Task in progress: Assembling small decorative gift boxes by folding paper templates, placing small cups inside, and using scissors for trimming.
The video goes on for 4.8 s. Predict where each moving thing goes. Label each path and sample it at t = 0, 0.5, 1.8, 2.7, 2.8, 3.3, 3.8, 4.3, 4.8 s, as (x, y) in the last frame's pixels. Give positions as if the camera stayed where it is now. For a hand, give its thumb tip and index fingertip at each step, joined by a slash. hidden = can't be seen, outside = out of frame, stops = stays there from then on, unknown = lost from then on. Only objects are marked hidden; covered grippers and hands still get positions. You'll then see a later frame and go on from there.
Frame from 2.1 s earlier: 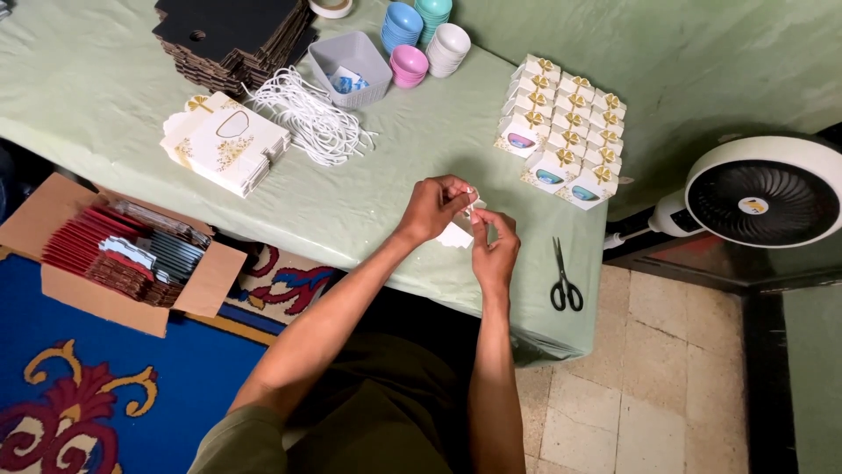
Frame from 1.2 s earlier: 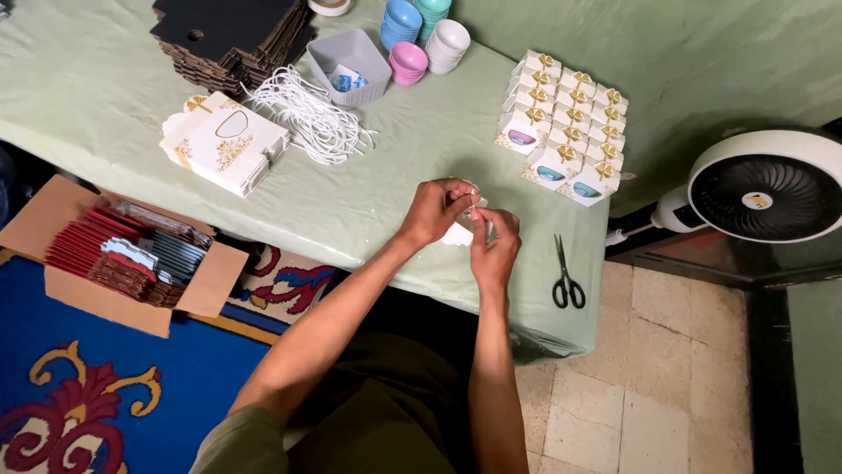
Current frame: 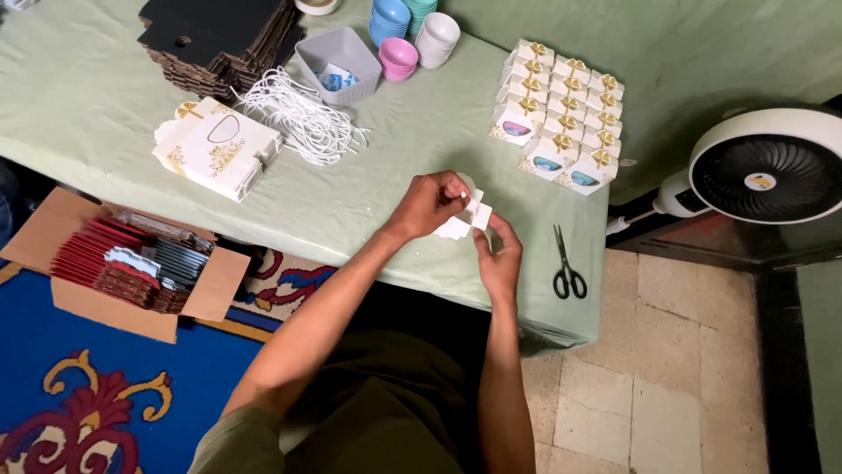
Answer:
white cord handle: (471, 211) (492, 227) (505, 262) (505, 253) (505, 252) (490, 253) (484, 245) (476, 239) (471, 236)
left hand: (463, 204)/(465, 197) (463, 211)/(466, 206) (423, 219)/(429, 209) (454, 227)/(458, 224) (456, 223)/(452, 229) (457, 221)/(455, 231) (474, 228)/(465, 229) (476, 220)/(456, 231) (477, 220)/(453, 231)
right hand: (477, 230)/(484, 215) (493, 234)/(498, 229) (519, 299)/(526, 295) (490, 295)/(480, 273) (485, 291)/(475, 277) (478, 280)/(476, 272) (479, 262)/(476, 252) (477, 245)/(477, 240) (469, 240)/(472, 237)

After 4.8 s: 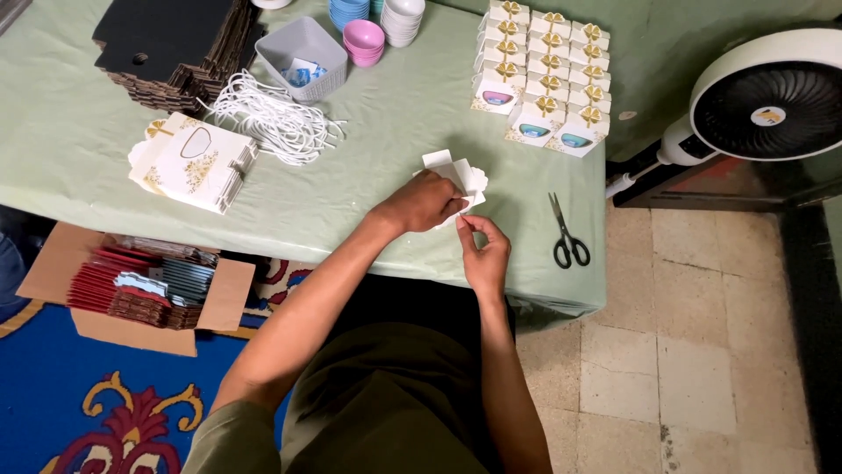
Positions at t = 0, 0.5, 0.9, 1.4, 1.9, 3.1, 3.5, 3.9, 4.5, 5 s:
left hand: (463, 200)/(439, 215) (463, 202)/(440, 216) (462, 203)/(443, 216) (462, 202)/(442, 215) (465, 203)/(440, 217) (457, 206)/(463, 206) (456, 206)/(459, 209) (454, 205)/(453, 210) (457, 205)/(461, 211) (457, 204)/(461, 208)
right hand: (458, 222)/(461, 218) (456, 218)/(457, 214) (453, 215)/(455, 212) (458, 218)/(461, 216) (461, 218)/(462, 214) (458, 216)/(461, 212) (459, 217)/(461, 212) (460, 216)/(466, 207) (459, 211)/(470, 207) (454, 204)/(480, 199)

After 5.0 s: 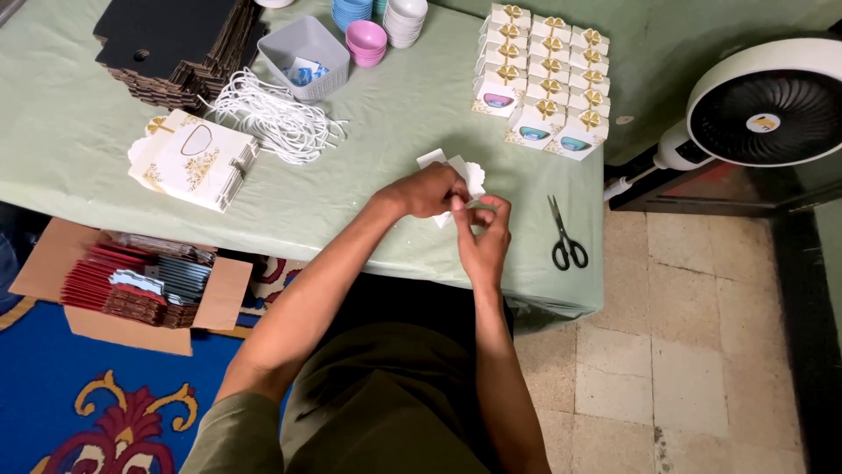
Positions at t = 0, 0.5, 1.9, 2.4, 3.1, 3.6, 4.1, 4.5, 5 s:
white cord handle: (459, 203) (458, 198) (457, 177) (458, 170) (465, 175) (461, 182) stops
left hand: (458, 204)/(462, 208) (452, 193)/(455, 199) (442, 167)/(450, 158) (451, 178)/(455, 157) (459, 187)/(462, 163) (456, 182)/(457, 170) (454, 181)/(458, 173) (448, 180)/(463, 174) (454, 185)/(458, 184)
right hand: (455, 204)/(482, 200) (468, 208)/(469, 187) (463, 189)/(475, 178) (458, 180)/(465, 163) (466, 175)/(471, 169) (464, 190)/(465, 181) stops

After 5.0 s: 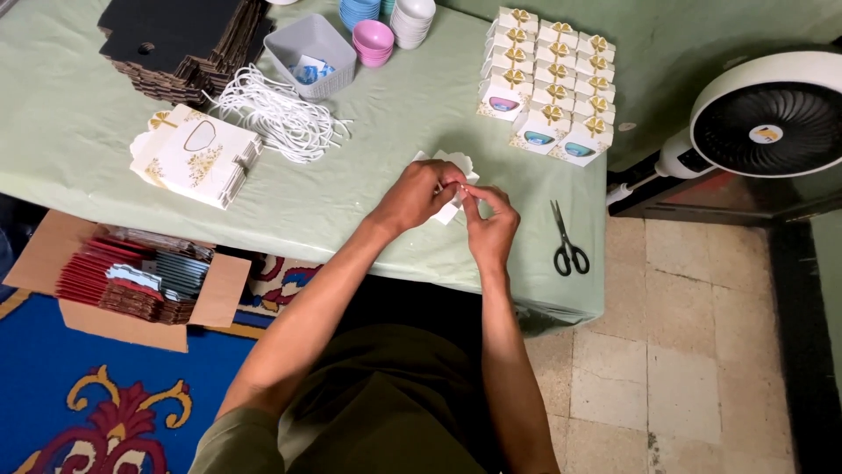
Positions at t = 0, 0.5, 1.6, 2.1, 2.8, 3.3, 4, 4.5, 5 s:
left hand: (457, 188)/(462, 187) (455, 189)/(458, 180) (452, 188)/(460, 179) (447, 186)/(460, 179) (447, 181)/(461, 178) (446, 176)/(458, 172) (446, 178)/(454, 166) (448, 178)/(449, 168) (446, 177)/(441, 172)
right hand: (461, 193)/(464, 188) (462, 195)/(467, 187) (459, 193)/(475, 183) (460, 192)/(481, 180) (457, 194)/(479, 182) (459, 199)/(463, 188) stops

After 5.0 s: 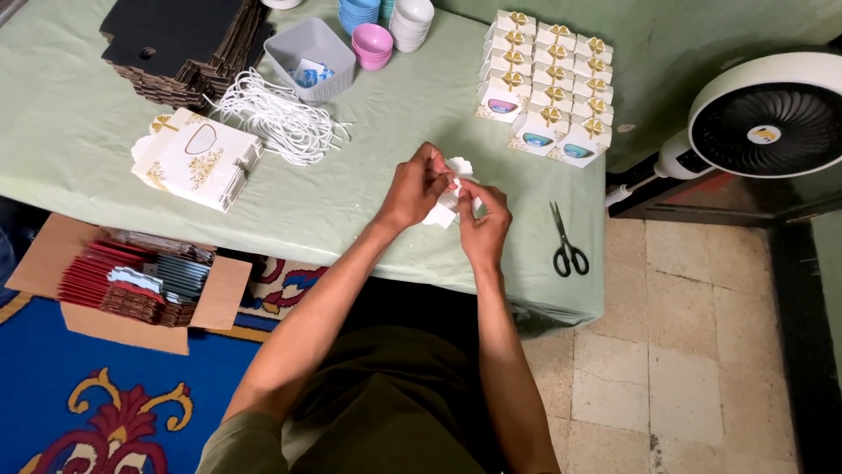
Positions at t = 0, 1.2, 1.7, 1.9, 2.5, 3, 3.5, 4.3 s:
left hand: (446, 179)/(441, 174) (458, 180)/(462, 169) (460, 191)/(465, 180) (459, 185)/(465, 180) (462, 182)/(463, 176) (467, 186)/(467, 179) (462, 179)/(460, 176) (462, 187)/(463, 172)

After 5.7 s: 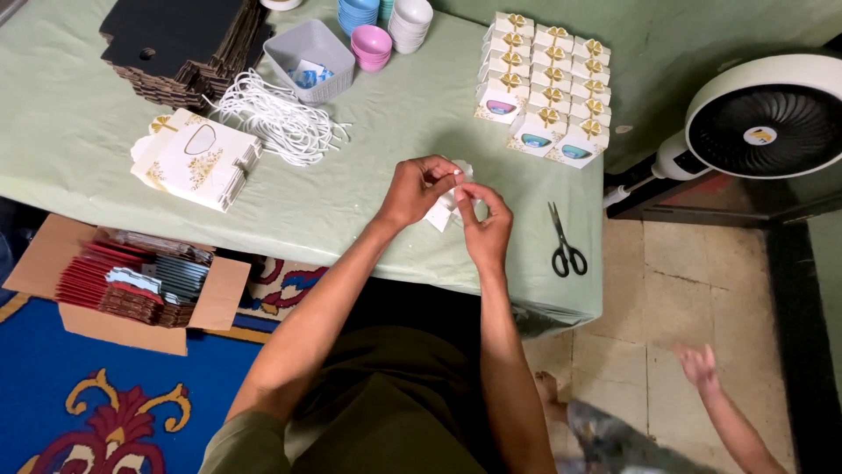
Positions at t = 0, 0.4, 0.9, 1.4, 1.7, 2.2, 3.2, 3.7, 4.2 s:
white cord handle: (457, 178) (453, 185) (452, 199) (453, 200) (454, 200) (460, 201) (465, 209) hidden hidden
left hand: (462, 181)/(463, 175) (454, 189)/(455, 181) (452, 203)/(454, 195) (451, 205)/(453, 195) (453, 206)/(453, 195) (455, 206)/(459, 198) (456, 204)/(458, 199) (428, 171)/(425, 161) (417, 187)/(416, 179)
right hand: (456, 193)/(462, 183) (475, 218)/(478, 209) (464, 212)/(472, 206) (465, 209)/(480, 200) (477, 213)/(491, 205) (487, 211)/(496, 209) (465, 218)/(474, 209) (462, 200)/(474, 215) (462, 197)/(467, 212)

